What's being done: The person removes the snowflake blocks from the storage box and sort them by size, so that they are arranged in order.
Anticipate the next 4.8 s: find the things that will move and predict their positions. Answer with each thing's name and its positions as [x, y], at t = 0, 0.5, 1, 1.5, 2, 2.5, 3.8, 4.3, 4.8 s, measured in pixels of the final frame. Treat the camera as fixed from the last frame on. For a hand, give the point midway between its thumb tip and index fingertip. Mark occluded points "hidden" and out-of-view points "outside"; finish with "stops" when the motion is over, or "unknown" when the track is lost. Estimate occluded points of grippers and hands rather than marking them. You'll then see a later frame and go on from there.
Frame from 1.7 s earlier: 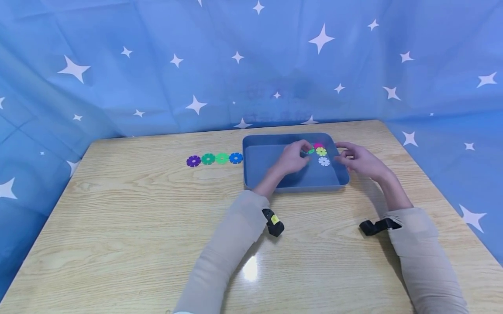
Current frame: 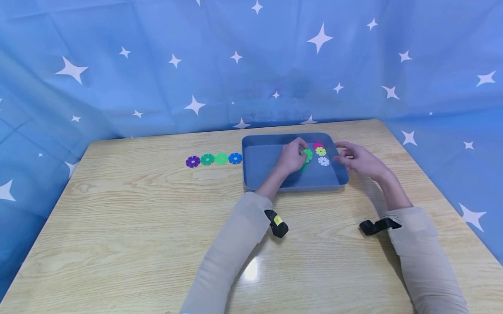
light green snowflake block: [307, 155] [303, 155] [281, 155] [248, 147] [211, 147] [181, 155] [180, 162] stops
left hand: [313, 151] [310, 151] [289, 150] [254, 142] [216, 141] [186, 151] [180, 158] [195, 151] [228, 149]

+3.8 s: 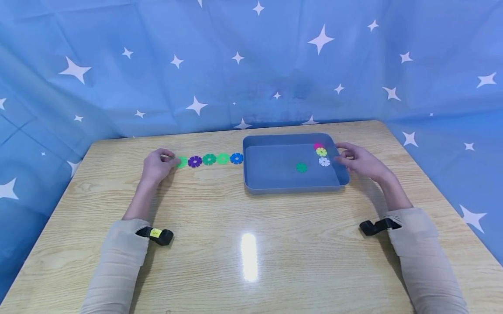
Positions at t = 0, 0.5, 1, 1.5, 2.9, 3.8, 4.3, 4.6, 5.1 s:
small dark green snowflake block: [301, 167] [301, 167] [301, 167] [301, 167] [302, 167] [298, 163] [278, 155] [256, 150] [216, 146]
left hand: [182, 158] [196, 151] [229, 149] [265, 153] [308, 165] [302, 161] [283, 153] [260, 147] [222, 144]

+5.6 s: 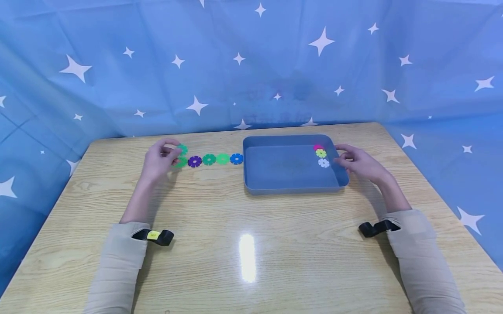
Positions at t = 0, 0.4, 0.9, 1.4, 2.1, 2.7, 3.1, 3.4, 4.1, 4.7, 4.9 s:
small dark green snowflake block: [182, 150] [167, 158] [167, 163] stops
left hand: [186, 147] [171, 154] [169, 160] [169, 159] [190, 153] [219, 155] [245, 160] [264, 162] [302, 165] [322, 164] [328, 163]

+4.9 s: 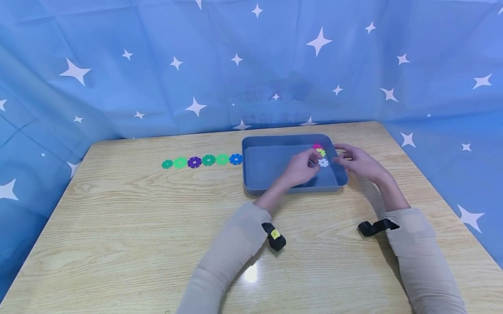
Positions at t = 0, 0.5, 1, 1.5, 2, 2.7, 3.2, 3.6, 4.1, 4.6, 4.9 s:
white snowflake block: [323, 162] [323, 163] [318, 169] [314, 169] [308, 165] [282, 157] [249, 147] [226, 149] [186, 153] [154, 160] [154, 163]
left hand: [327, 163] [332, 164] [327, 167] [326, 170] [318, 162] [290, 154] [257, 144] [234, 144] [193, 149] [159, 157] [158, 161]

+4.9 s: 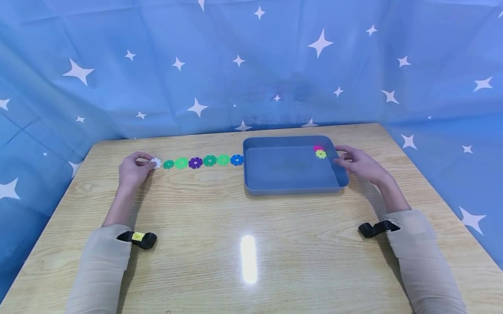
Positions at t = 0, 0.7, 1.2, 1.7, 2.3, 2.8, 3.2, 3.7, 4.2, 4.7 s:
left hand: [159, 161] [160, 162] [160, 156] [193, 149] [242, 153] [279, 156] [302, 158] [319, 156] [328, 152] [329, 158]

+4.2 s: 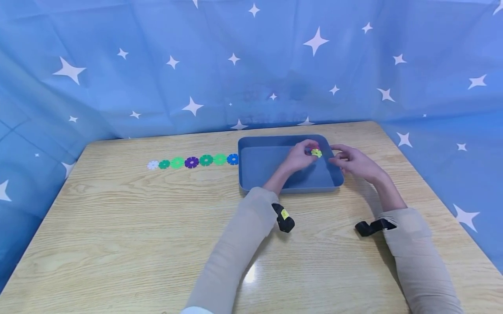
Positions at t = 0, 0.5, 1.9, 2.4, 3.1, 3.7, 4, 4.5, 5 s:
yellow snowflake block: [317, 153] [319, 161] [304, 159] [275, 154] [214, 151] [151, 156] [141, 166] stops
pink snowflake block: [313, 152] [313, 156] [312, 162] stops
left hand: [325, 151] [325, 157] [310, 156] [281, 151] [217, 148] [153, 153] [143, 161] stops

